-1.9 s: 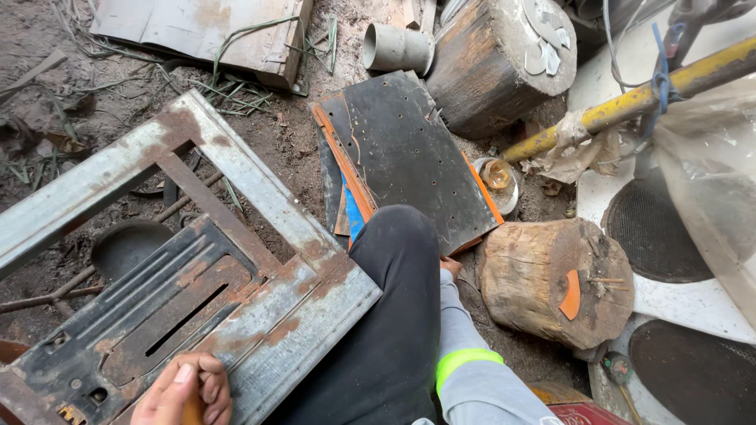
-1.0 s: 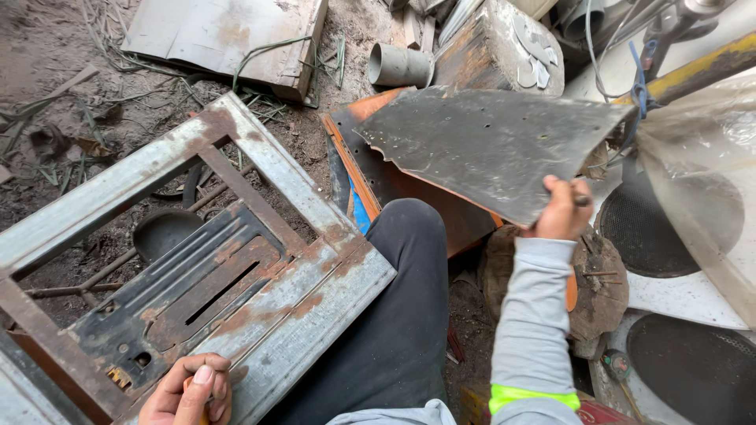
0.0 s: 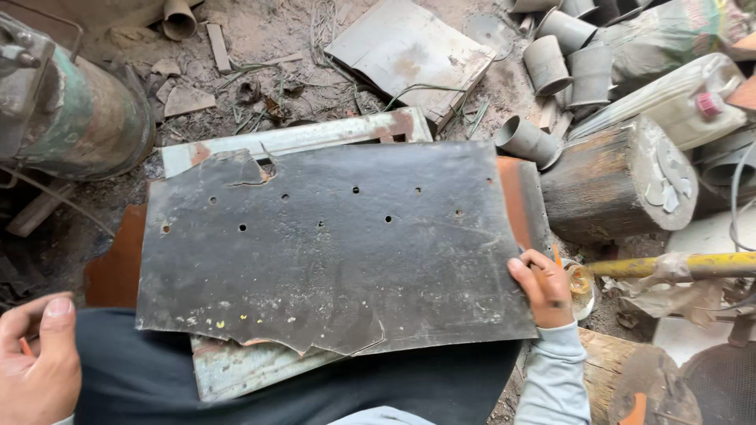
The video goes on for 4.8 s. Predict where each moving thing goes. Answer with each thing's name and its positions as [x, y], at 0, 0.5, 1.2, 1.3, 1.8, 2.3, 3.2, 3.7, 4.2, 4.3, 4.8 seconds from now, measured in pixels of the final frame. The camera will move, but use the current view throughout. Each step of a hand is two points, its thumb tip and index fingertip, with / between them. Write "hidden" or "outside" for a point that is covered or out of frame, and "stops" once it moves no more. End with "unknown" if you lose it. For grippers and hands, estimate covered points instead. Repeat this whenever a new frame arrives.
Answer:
black sheet with holes: [337, 246] [309, 252] [347, 219] [332, 222] [317, 234] [271, 222] [261, 224] [343, 248] [352, 253] stops
wooden-handled awl: [555, 302] [494, 263] [454, 358] [474, 284] [426, 290] [360, 296] [403, 102] [522, 201] [530, 198] [532, 198] [536, 203]
left hand: [66, 302]/[67, 304] [117, 297]/[112, 298] [231, 102]/[235, 101] [278, 220]/[274, 216] [288, 410]/[285, 416] [109, 335]/[107, 328] [88, 300]/[85, 297] [137, 257]/[125, 247] [157, 266]/[158, 258] [160, 267]/[159, 259] [145, 267]/[149, 259]
right hand: [512, 259]/[516, 273] [487, 235]/[490, 217] [445, 334]/[437, 314] [470, 272]/[471, 254] [425, 278]/[420, 261] [348, 288]/[339, 278] [402, 90]/[413, 90] [513, 195]/[519, 192] [523, 189]/[529, 195] [525, 188]/[529, 194] [535, 193]/[535, 204]

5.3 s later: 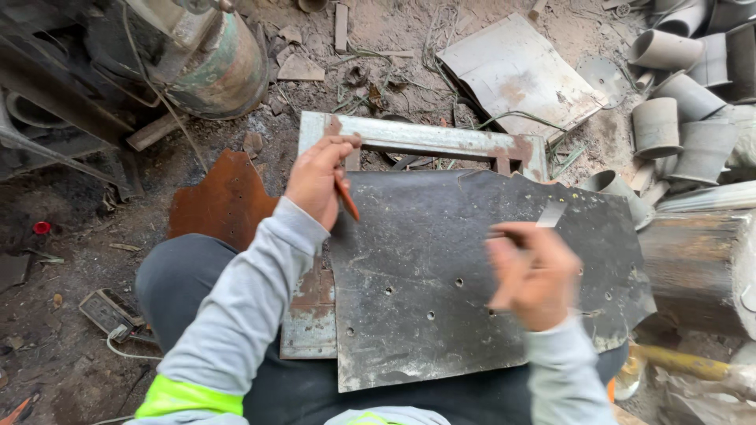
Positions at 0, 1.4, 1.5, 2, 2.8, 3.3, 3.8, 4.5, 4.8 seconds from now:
wooden-handled awl: [522, 236] [367, 226] [367, 226] [366, 227] [365, 227] [365, 227] [366, 226] [429, 183] [406, 166]
left hand: [343, 151]/[353, 146] [328, 192]/[335, 168] [329, 192]/[335, 167] [330, 188]/[333, 169] [331, 185]/[329, 179] [325, 187]/[331, 179] [329, 195]/[335, 173] [341, 223]/[340, 178] [336, 217]/[342, 181]
right hand: [497, 246]/[505, 234] [355, 229]/[351, 208] [356, 229]/[352, 208] [355, 230]/[352, 209] [353, 228]/[349, 207] [353, 229]/[349, 208] [354, 227]/[351, 207] [397, 173]/[386, 170] [380, 156]/[371, 156]

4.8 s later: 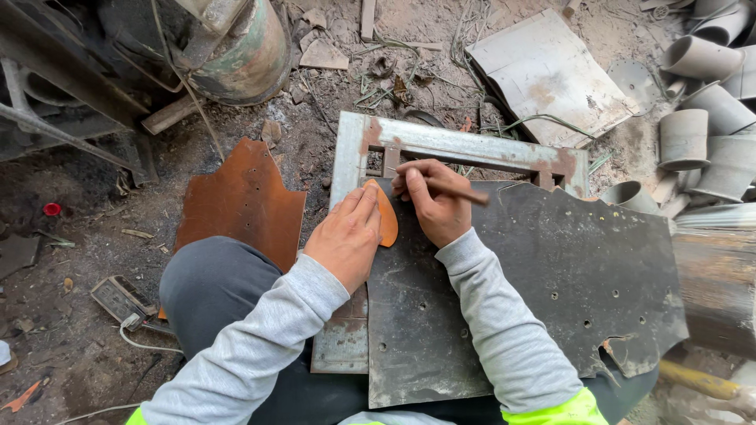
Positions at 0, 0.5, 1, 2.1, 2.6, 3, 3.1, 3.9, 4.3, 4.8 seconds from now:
wooden-handled awl: [439, 185] [428, 197] [425, 197] [420, 224] [416, 279] [405, 304] [402, 306] [400, 290] [400, 283] [425, 284]
left hand: [362, 235]/[371, 196] [364, 233]/[372, 192] [372, 236]/[374, 189] [363, 239]/[371, 202] [360, 249]/[369, 205] [361, 248]/[370, 203] [361, 248]/[370, 203] [366, 218]/[368, 214] [367, 223]/[368, 217] [373, 221]/[376, 213]
right hand: [413, 173]/[403, 172] [402, 184]/[395, 182] [402, 186]/[393, 184] [405, 205]/[399, 200] [405, 251]/[402, 248] [399, 275]/[393, 269] [398, 278]/[392, 272] [383, 266]/[376, 260] [379, 260]/[376, 256] [407, 261]/[402, 258]

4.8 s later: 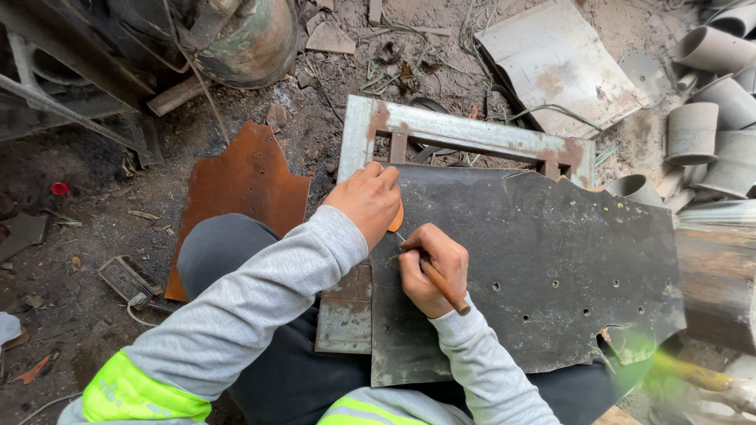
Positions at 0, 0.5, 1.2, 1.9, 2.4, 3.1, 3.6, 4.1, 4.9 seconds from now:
black sheet with holes: [520, 275] [520, 275] [520, 275] [520, 275] [520, 275] [520, 275] [520, 275] [520, 275] [525, 289]
wooden-handled awl: [430, 272] [479, 147] [370, 149] [363, 143] [388, 106] [381, 112] [405, 116] [500, 157] [462, 248]
small curved orange template: [396, 210] [376, 192] [388, 207] [388, 200] [385, 192] [383, 194] [381, 194] [364, 192] [413, 229]
left hand: [379, 208]/[382, 200] [413, 214]/[397, 193] [426, 228]/[422, 204] [424, 218]/[416, 196] [425, 214]/[407, 184] [422, 210]/[406, 174] [417, 211]/[403, 186] [383, 222]/[366, 186] [423, 206]/[418, 196]
right hand: [413, 249]/[407, 246] [440, 152]/[431, 157] [361, 186]/[369, 179] [363, 169]/[374, 162] [368, 133]/[374, 130] [367, 137]/[373, 134] [387, 130]/[392, 133] [477, 160]/[473, 166] [435, 245]/[440, 227]

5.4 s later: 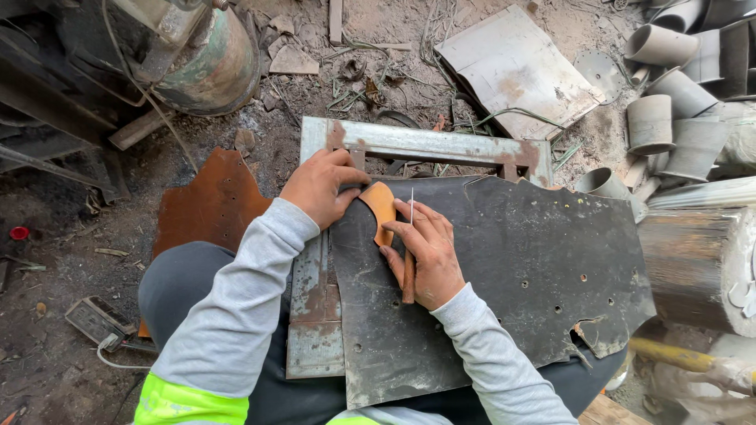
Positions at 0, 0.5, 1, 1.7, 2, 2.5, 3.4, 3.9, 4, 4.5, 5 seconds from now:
black sheet with holes: [489, 281] [486, 278] [485, 274] [482, 273] [482, 273] [481, 273] [479, 272] [472, 268] [474, 269] stops
left hand: [355, 194]/[364, 181] [355, 194]/[367, 184] [353, 189]/[363, 182] [343, 194]/[351, 186] [347, 198]/[352, 188] [340, 191]/[349, 184] [340, 186]/[343, 177] [315, 180]/[322, 169] [330, 191]/[338, 178] [351, 197]/[355, 188] [330, 188]/[341, 178]

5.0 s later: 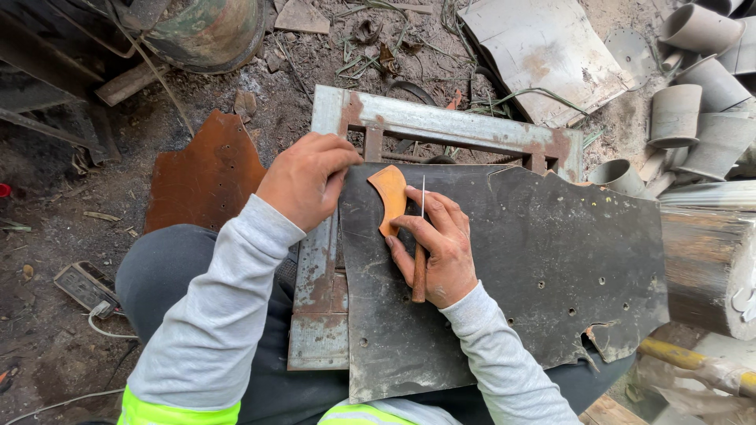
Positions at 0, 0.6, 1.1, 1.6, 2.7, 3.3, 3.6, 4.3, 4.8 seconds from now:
wooden-handled awl: [421, 243] [420, 245] [419, 243] [418, 243] [452, 179] [444, 205] [443, 253] [428, 292] [426, 291]
left hand: [342, 173]/[355, 162] [350, 191]/[363, 179] [371, 207]/[382, 181] [377, 233]/[385, 195] [385, 235]/[389, 193] [388, 235]/[393, 194] [388, 236]/[393, 198] [387, 236]/[389, 201] [377, 222]/[377, 216]
right hand: [390, 241]/[396, 223] [388, 242]/[394, 223] [390, 241]/[396, 222] [390, 241]/[395, 218] [419, 170]/[413, 167] [418, 183]/[415, 180] [422, 224]/[418, 221] [411, 261]/[406, 258] [405, 264]/[399, 260]

